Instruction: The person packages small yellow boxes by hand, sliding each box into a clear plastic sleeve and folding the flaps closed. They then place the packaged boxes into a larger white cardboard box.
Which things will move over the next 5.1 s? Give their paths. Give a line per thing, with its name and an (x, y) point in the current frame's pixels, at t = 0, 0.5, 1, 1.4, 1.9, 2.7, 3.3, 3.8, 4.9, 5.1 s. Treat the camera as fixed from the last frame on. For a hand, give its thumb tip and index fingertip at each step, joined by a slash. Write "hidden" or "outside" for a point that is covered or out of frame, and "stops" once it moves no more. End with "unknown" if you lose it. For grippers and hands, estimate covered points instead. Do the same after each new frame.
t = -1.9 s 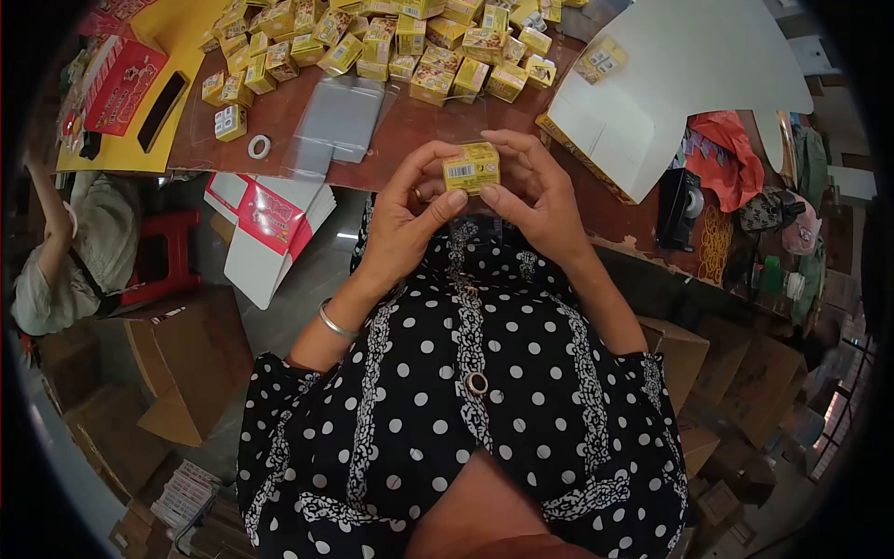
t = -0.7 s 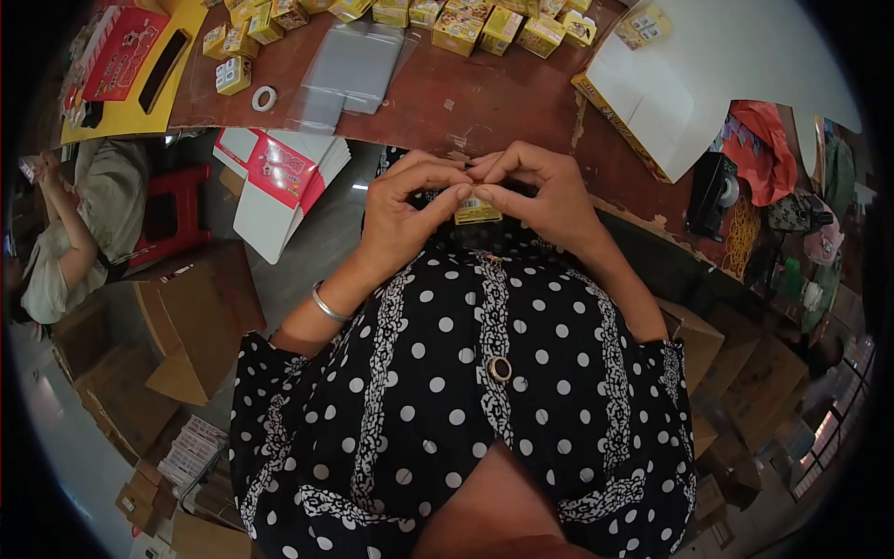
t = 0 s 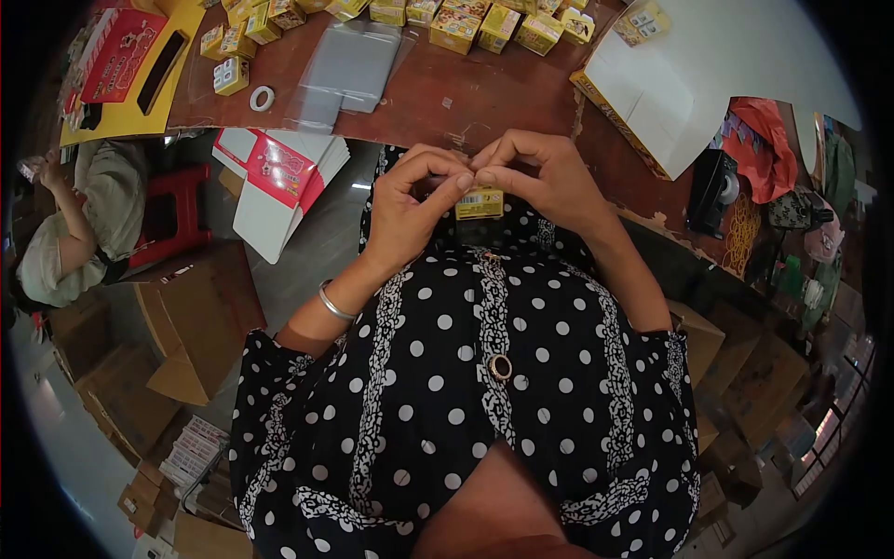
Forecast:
small yellow printed box: (479, 201) (488, 192) (508, 145) (525, 155) (550, 161) (599, 144) (590, 135) (590, 142) (462, 108) (453, 93)
clear plastic sleeve: (479, 219) (488, 211) (509, 171) (526, 181) (548, 189) (595, 153) (588, 144) (594, 151) (470, 85) (456, 70)
left hand: (468, 178)/(468, 173) (472, 225)/(479, 183) (487, 169)/(489, 129) (505, 178)/(510, 138) (530, 181)/(535, 142) (571, 180)/(602, 152) (564, 171)/(595, 156) (564, 180)/(588, 149) (456, 135)/(436, 81) (443, 127)/(431, 65)
right hand: (484, 176)/(490, 177) (504, 199)/(504, 184) (753, 230)/(748, 227) (720, 221)/(714, 223) (719, 243)/(714, 240) (713, 216)/(711, 204) (607, 163)/(622, 135) (587, 174)/(608, 107) outside outside

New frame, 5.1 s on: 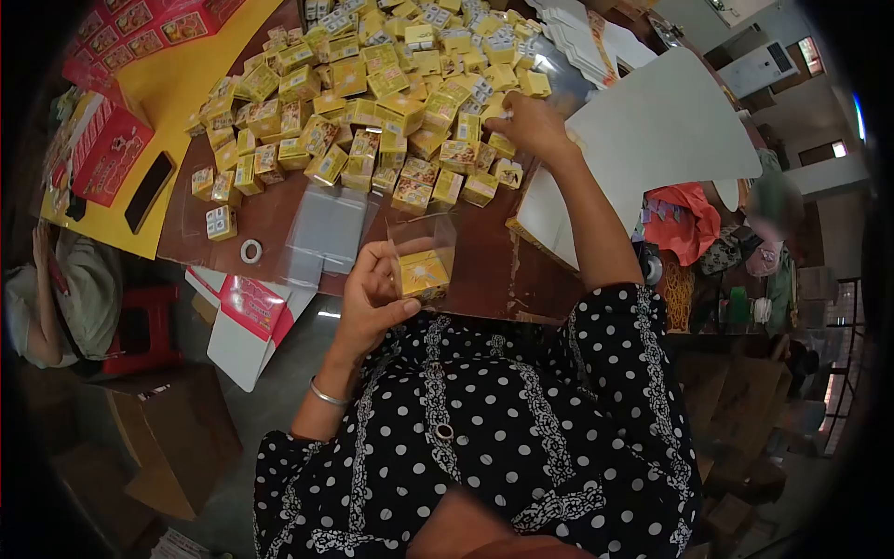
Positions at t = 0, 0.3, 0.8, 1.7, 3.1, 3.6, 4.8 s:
small yellow printed box: (423, 274) (424, 280) (426, 328) (417, 324) (429, 323) (423, 304) (459, 321)
clear plastic sleeve: (423, 256) (428, 259) (418, 296) (411, 303) (429, 308) (425, 290) (463, 313)
yellow keychain toy with white buttons: (497, 110) (499, 114) (536, 200) (500, 255) (510, 247) (524, 260) (501, 281)
left hand: (419, 304)/(404, 249) (423, 322)/(416, 253) (400, 301)/(450, 268) (381, 296)/(420, 277) (420, 327)/(421, 278) (445, 314)/(415, 273) (473, 332)/(450, 285)
right hand: (494, 122)/(510, 109) (493, 127)/(509, 105) (560, 210)/(537, 182) (502, 250)/(482, 238) (525, 261)/(510, 241) (517, 283)/(547, 256) (504, 306)/(531, 269)

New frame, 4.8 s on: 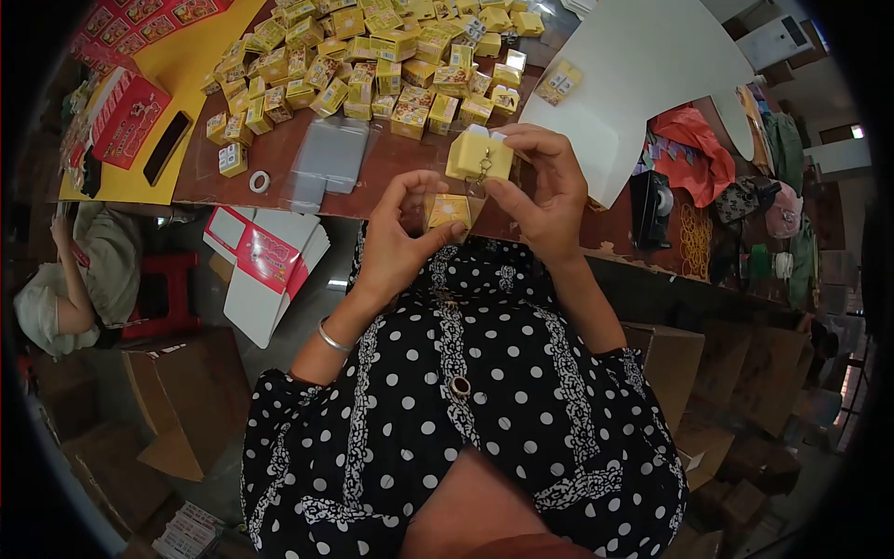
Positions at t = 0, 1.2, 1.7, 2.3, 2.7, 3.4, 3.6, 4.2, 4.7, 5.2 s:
small yellow printed box: (448, 217) (461, 296) (465, 299) (468, 299) (466, 298) (481, 283) (483, 285) (480, 287) (494, 254) (502, 211)
clear plastic sleeve: (453, 208) (461, 277) (467, 281) (470, 282) (469, 284) (486, 263) (488, 262) (485, 266) (499, 227) (506, 190)
yellow keychain toy with white buttons: (479, 155) (460, 266) (469, 273) (471, 277) (470, 279) (487, 255) (489, 254) (486, 257) (499, 218) (507, 184)
left hand: (463, 227)/(439, 181) (451, 269)/(449, 238) (460, 268)/(461, 250) (470, 258)/(473, 246) (464, 274)/(473, 255) (477, 261)/(483, 241) (479, 262)/(483, 241) (475, 261)/(478, 241) (487, 232)/(496, 205) (497, 215)/(503, 196)
right hand: (486, 183)/(508, 141) (475, 270)/(472, 248) (488, 274)/(489, 252) (485, 255)/(487, 251) (488, 270)/(487, 265) (688, 234)/(685, 231) (667, 233)/(662, 233) (668, 250)/(662, 251) (675, 255)/(673, 253) (541, 207)/(530, 197)

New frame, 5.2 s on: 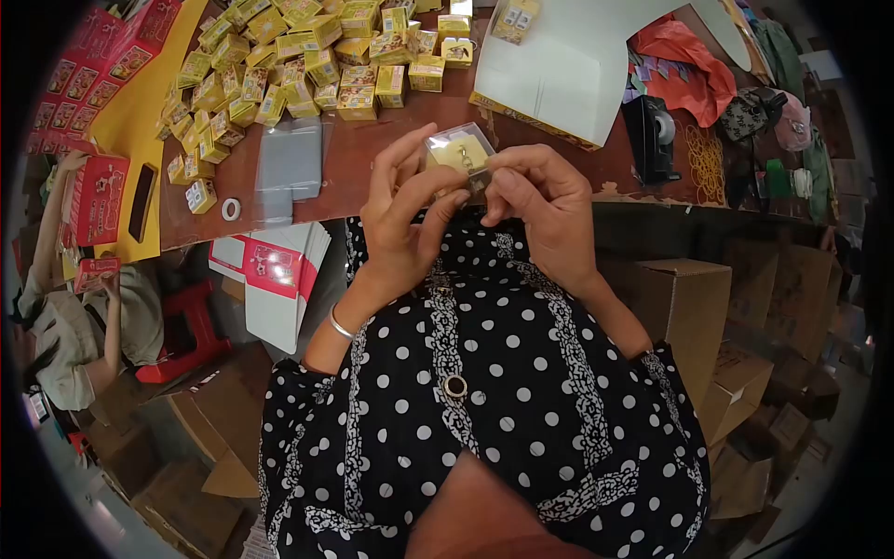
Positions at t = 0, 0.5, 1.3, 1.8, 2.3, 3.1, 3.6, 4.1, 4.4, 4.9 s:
small yellow printed box: (462, 187) (464, 195) (473, 205) (499, 159) (548, 37) (533, 72) (537, 26) (533, 37) stops
clear plastic sleeve: (461, 162) (466, 169) (472, 172) (512, 140) (561, 32) (555, 67) (547, 23) (538, 27) stops
yellow keychain toy with white buttons: (461, 155) (467, 158) (472, 159) (520, 131) (571, 28) (569, 63) (557, 21) (543, 18) stops
clear plastic sleeve: hidden hidden hidden hidden hidden hidden (283, 156) (283, 156) (278, 164) (302, 156)
left hand: (462, 191)/(460, 170) (464, 197)/(459, 170) (465, 181)/(451, 139) (491, 176)/(481, 119) (484, 181)/(485, 141) (532, 133)/(500, 58) (527, 163)/(537, 114) (306, 148)/(269, 137) (262, 161)/(237, 156) (282, 171)/(271, 140)
right hand: (506, 174)/(492, 164) (487, 163)/(503, 136) (531, 137)/(513, 137) (539, 160)/(535, 105) (573, 43)/(584, 16) (568, 88)/(580, 41) (547, 35)/(560, 8) (588, 66)/(603, 40) (528, 91)/(528, 62) (370, 133)/(348, 81)

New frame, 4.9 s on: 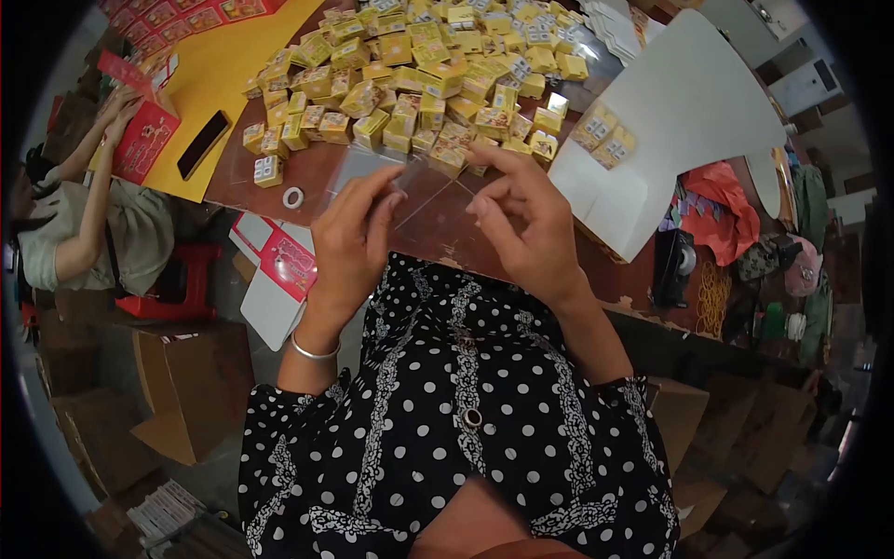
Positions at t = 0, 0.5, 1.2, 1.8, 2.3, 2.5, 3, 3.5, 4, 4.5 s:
clear plastic sleeve: (426, 196) (481, 253) (492, 272) (452, 241) (435, 240) (440, 241) (444, 237) (466, 243) (483, 240) (485, 276)
small yellow printed box: (515, 151) (515, 151) (515, 151) (515, 160) (520, 224) (529, 222) (511, 220) (503, 205) (490, 235) (487, 264)
left hand: (390, 196)/(395, 166) (478, 292)/(465, 203) (470, 259)/(490, 243) (415, 233)/(461, 245) (404, 222)/(440, 229) (419, 229)/(440, 223) (433, 239)/(430, 209) (462, 259)/(456, 217) (480, 260)/(468, 215) (475, 268)/(478, 238)
right hand: (483, 201)/(481, 151) (511, 274)/(489, 226) (528, 226)/(514, 228) (523, 163)/(531, 138) (532, 230)/(543, 217) (523, 232)/(547, 210) (512, 239)/(517, 197) (519, 226)/(519, 192) (505, 246)/(492, 213) (497, 277)/(500, 243)

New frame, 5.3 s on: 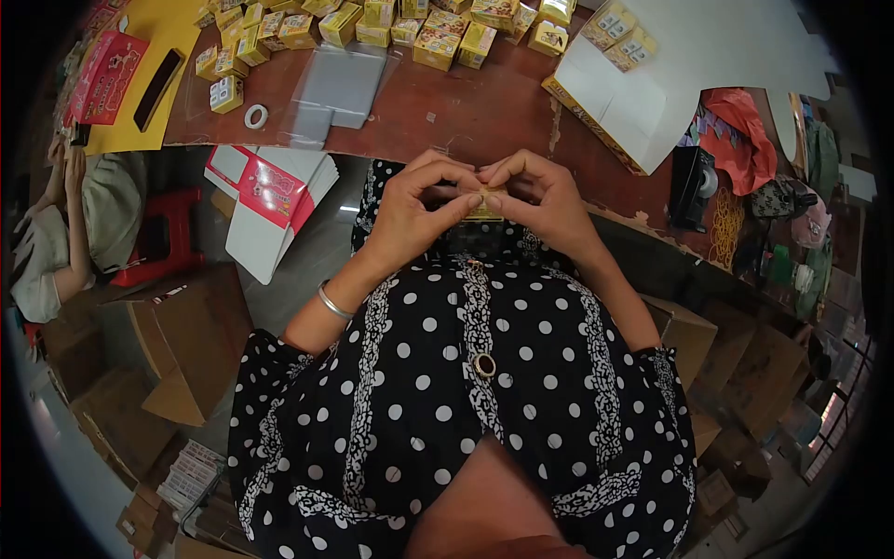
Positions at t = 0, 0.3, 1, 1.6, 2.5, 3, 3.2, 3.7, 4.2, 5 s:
clear plastic sleeve: (481, 225) (483, 226) (496, 195) (522, 189) (548, 186) (562, 144) (558, 140) (559, 148) (545, 146) (478, 142)
small yellow printed box: (483, 205) (485, 208) (495, 169) (522, 165) (549, 165) (564, 135) (559, 132) (560, 139) (535, 131) (462, 164)
left hand: (477, 199)/(476, 186) (479, 196)/(482, 184) (477, 184)/(485, 157) (504, 179)/(511, 153) (529, 177)/(539, 151) (545, 171)/(561, 152) (540, 170)/(556, 156) (542, 175)/(550, 150) (534, 169)/(525, 118) (465, 189)/(464, 135)
right hand: (490, 196)/(497, 186) (498, 194)/(497, 186) (703, 183)/(705, 176) (704, 216)/(698, 220) (698, 234)/(693, 234) (617, 187)/(606, 171) (582, 171)/(574, 153) (575, 158)/(605, 136) (553, 190)/(566, 126) outside

